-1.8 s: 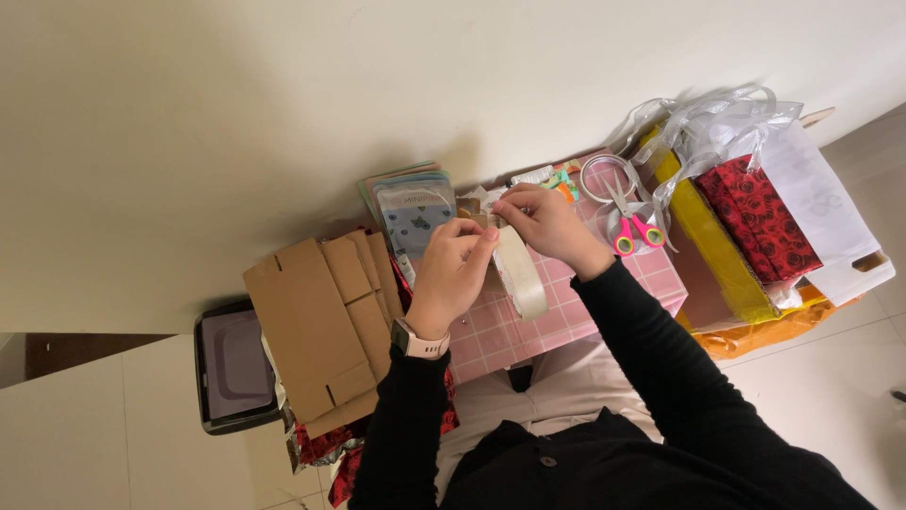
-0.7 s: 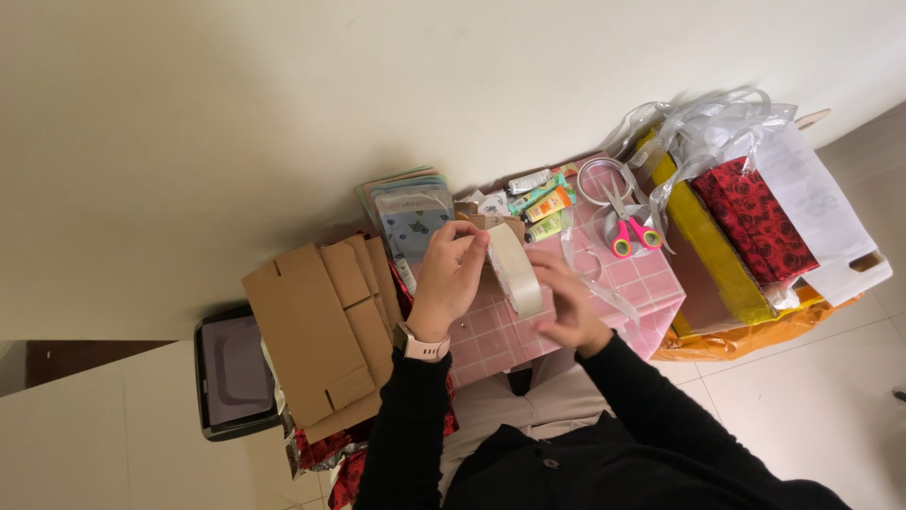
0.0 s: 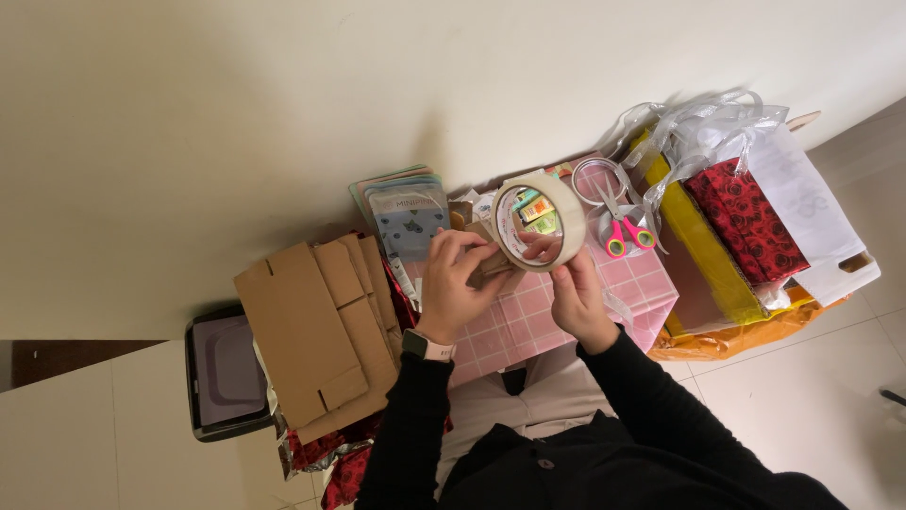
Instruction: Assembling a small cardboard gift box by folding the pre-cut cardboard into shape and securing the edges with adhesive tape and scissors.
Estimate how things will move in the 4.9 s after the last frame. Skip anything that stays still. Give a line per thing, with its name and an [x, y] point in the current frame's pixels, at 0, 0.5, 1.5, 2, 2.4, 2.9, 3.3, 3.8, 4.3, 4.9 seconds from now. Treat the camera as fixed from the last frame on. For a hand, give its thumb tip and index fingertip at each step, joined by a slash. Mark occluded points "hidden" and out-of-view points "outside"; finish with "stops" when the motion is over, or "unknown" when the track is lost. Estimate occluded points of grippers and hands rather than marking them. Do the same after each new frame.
roll of clear adhesive tape: [538, 221] [556, 270] [549, 311] [544, 313] [542, 306] [531, 312] [522, 311] [523, 295] [516, 301] [507, 305]
small brown cardboard box: [488, 252] [496, 242] [514, 236] stops
left hand: [510, 273]/[498, 249] [518, 266]/[504, 243] [522, 258]/[511, 224] [504, 266]/[516, 223] [526, 254]/[519, 219] [525, 262]/[524, 237] [515, 256]/[524, 236] [469, 252]/[460, 218] [493, 285]/[493, 268] [521, 292]/[499, 269]
right hand: [564, 269]/[542, 263] [584, 318]/[566, 305] [557, 363]/[548, 345] [555, 361]/[543, 347] [557, 350]/[540, 338] [535, 357]/[524, 344] [521, 357]/[516, 342] [522, 338]/[515, 325] [517, 348]/[516, 332] [546, 343]/[527, 317]

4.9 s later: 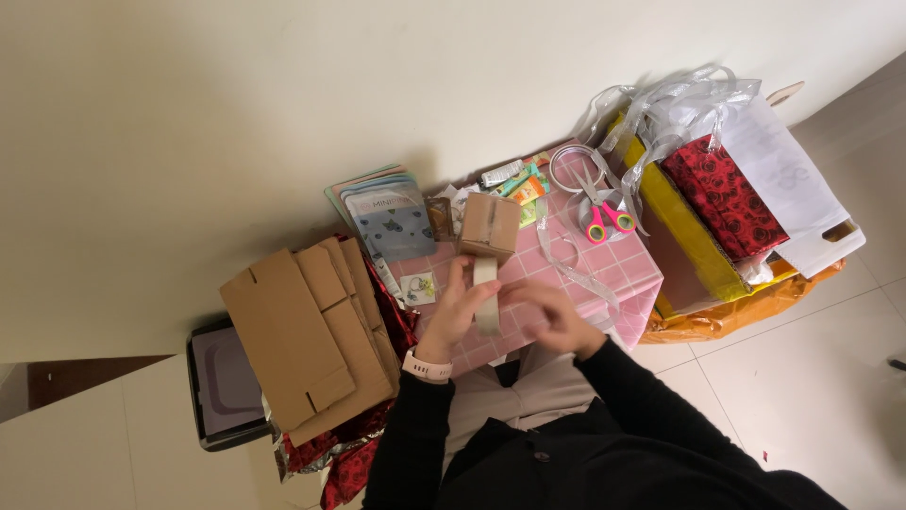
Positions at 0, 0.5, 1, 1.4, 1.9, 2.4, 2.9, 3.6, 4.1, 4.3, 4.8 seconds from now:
roll of clear adhesive tape: [486, 295] [473, 290] [471, 287] [469, 288] [475, 295] [470, 299] [460, 306] [497, 313] [586, 281] [597, 263] [587, 229]
pink-handled scissors: [599, 207] [596, 205] [604, 204] [609, 273] [540, 272] [536, 272] [576, 286] [551, 250] [606, 239] [612, 225] [574, 196]
left hand: [497, 281]/[477, 260] [481, 274]/[475, 255] [481, 275]/[485, 254] [469, 276]/[480, 255] [491, 290]/[487, 260] [481, 291]/[483, 260] [464, 299]/[472, 266] [502, 305]/[514, 274] [605, 275]/[608, 249] [613, 252]/[615, 232] [609, 233]/[605, 198]
right hand: [522, 330]/[504, 305] [600, 228]/[611, 206] [603, 229]/[614, 198] [642, 298]/[599, 280] [568, 293]/[543, 275] [560, 293]/[534, 275] [602, 308]/[568, 280] [555, 266]/[553, 259] [606, 262]/[610, 256] [612, 249]/[616, 242] [577, 223]/[575, 212]

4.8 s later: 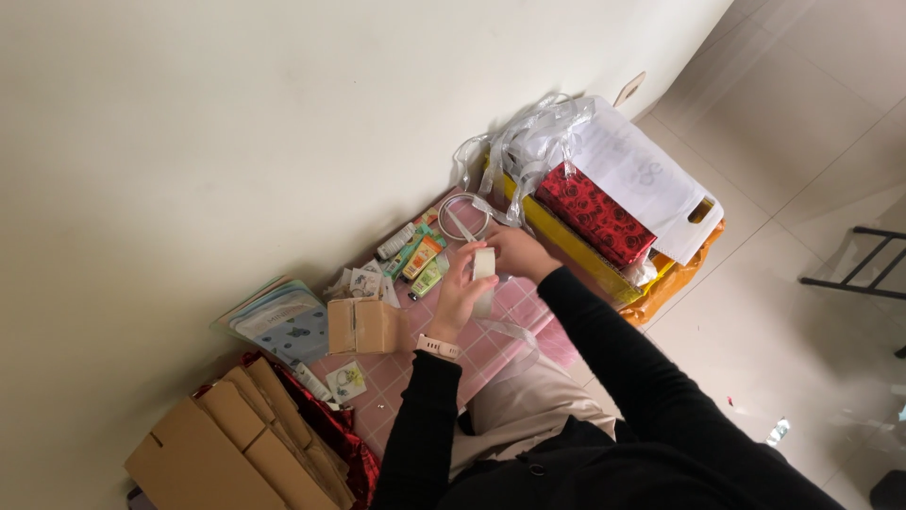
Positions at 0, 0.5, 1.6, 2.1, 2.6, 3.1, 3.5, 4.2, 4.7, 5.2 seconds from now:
roll of clear adhesive tape: [483, 279] [483, 288] [498, 309] [495, 318] [494, 320] [522, 312] [530, 303] [533, 302] [536, 300] [536, 289]
left hand: [503, 277]/[489, 244] [514, 295]/[492, 254] [520, 323]/[491, 271] [510, 308]/[490, 274] [502, 329]/[496, 284] [527, 302]/[522, 287] [530, 284]/[525, 269] [520, 286]/[486, 263] [503, 299]/[478, 281] [480, 312]/[465, 296]
right hand: [484, 262]/[479, 252] [500, 267]/[491, 256] [506, 282]/[505, 283] [500, 293]/[493, 284] [506, 305]/[504, 309] [525, 287]/[520, 274] [537, 278]/[549, 229] [531, 333]/[542, 283] [530, 337]/[554, 277] [545, 308]/[552, 293]

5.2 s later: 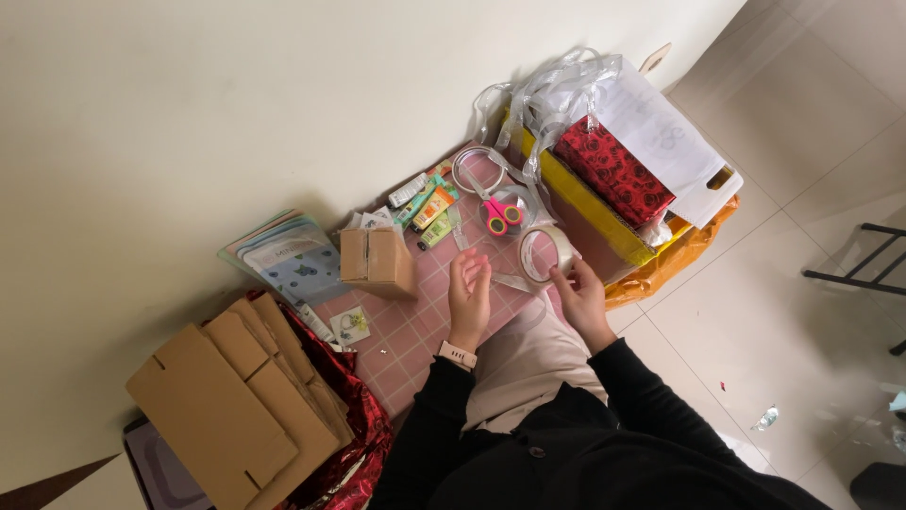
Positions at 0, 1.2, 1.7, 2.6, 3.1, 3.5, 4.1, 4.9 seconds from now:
small brown cardboard box: [377, 261] [377, 261] [384, 279] [394, 302] [403, 291] [406, 295] [396, 308] [391, 307]
light green cream tube with black cap: [437, 229] [437, 229] [433, 234] [425, 242] [408, 225] [389, 264] [370, 323] [385, 312]
left hand: [489, 266]/[475, 249] [484, 313]/[475, 289] [379, 345]/[318, 302] [417, 344]/[366, 302] [420, 334]/[370, 291] [422, 332]/[374, 288] [424, 344]/[376, 302] [419, 330]/[352, 292]
right hand: [553, 272]/[561, 258] [464, 289]/[473, 237] [380, 280]/[392, 232] [423, 251]/[405, 235] [397, 236]/[397, 211] [385, 271]/[378, 237] [366, 338]/[352, 311] [380, 328]/[370, 301]

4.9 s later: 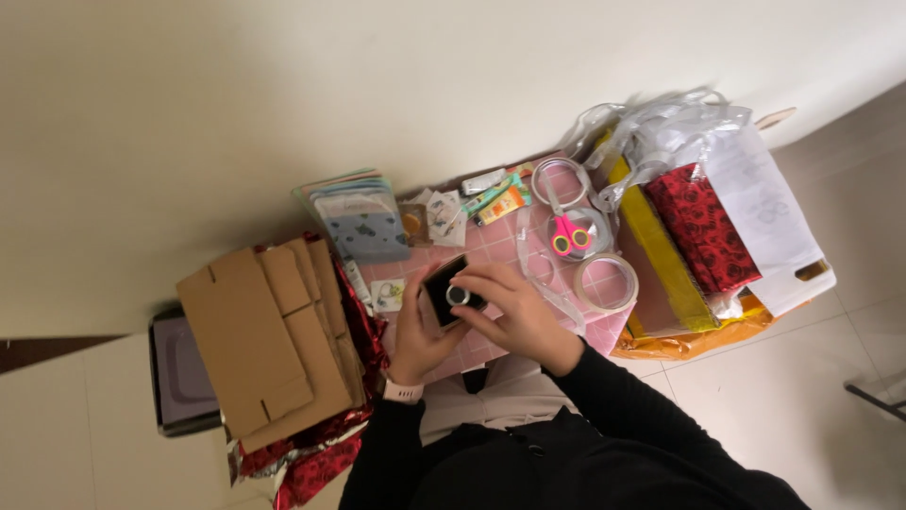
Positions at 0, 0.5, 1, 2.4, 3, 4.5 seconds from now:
small brown cardboard box: [452, 290] [454, 289] [455, 286] [450, 290] [443, 279] [434, 296]
light green cream tube with black cap: [457, 295] [447, 312] hidden hidden hidden hidden
left hand: [481, 321]/[429, 266] [478, 320]/[437, 262] [471, 315]/[434, 269] [441, 302]/[438, 270] [430, 289]/[417, 248] [641, 310]/[632, 287]
right hand: [455, 309]/[455, 281] [457, 313]/[463, 272] [450, 298]/[470, 255] [459, 307]/[440, 269] [450, 299]/[448, 251] [645, 306]/[663, 278]

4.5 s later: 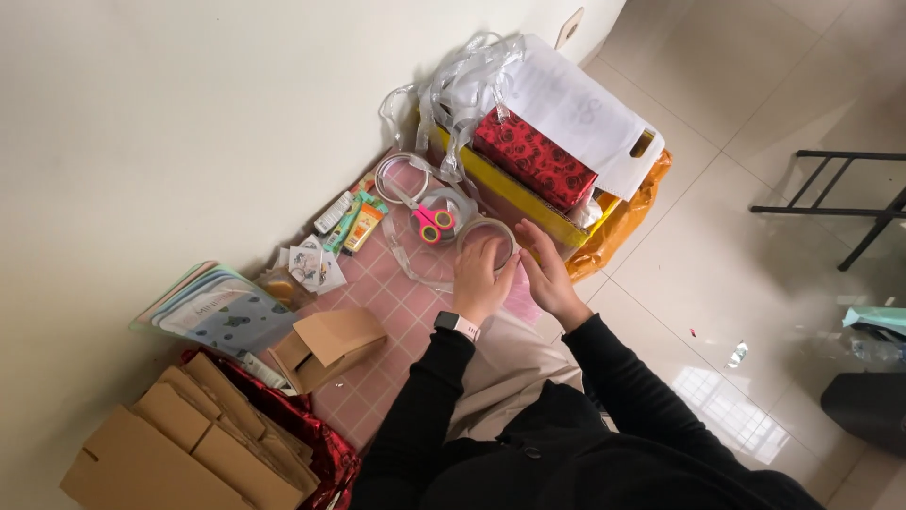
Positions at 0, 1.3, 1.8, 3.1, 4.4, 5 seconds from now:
roll of clear adhesive tape: [487, 245] [461, 301] [372, 444] [315, 437] [326, 425] [345, 411]
small brown cardboard box: [331, 348] [331, 348] [331, 348] [335, 347] [345, 334] [361, 329]
left hand: [520, 260]/[504, 241] [469, 334]/[465, 326] [369, 456]/[361, 437] [323, 466]/[290, 406] [313, 467]/[291, 402] [335, 451]/[319, 397]
right hand: [522, 254]/[523, 220] [481, 269]/[476, 265] [358, 373]/[348, 375] [260, 362]/[262, 358] [286, 318]/[291, 311] [323, 321]/[318, 315]

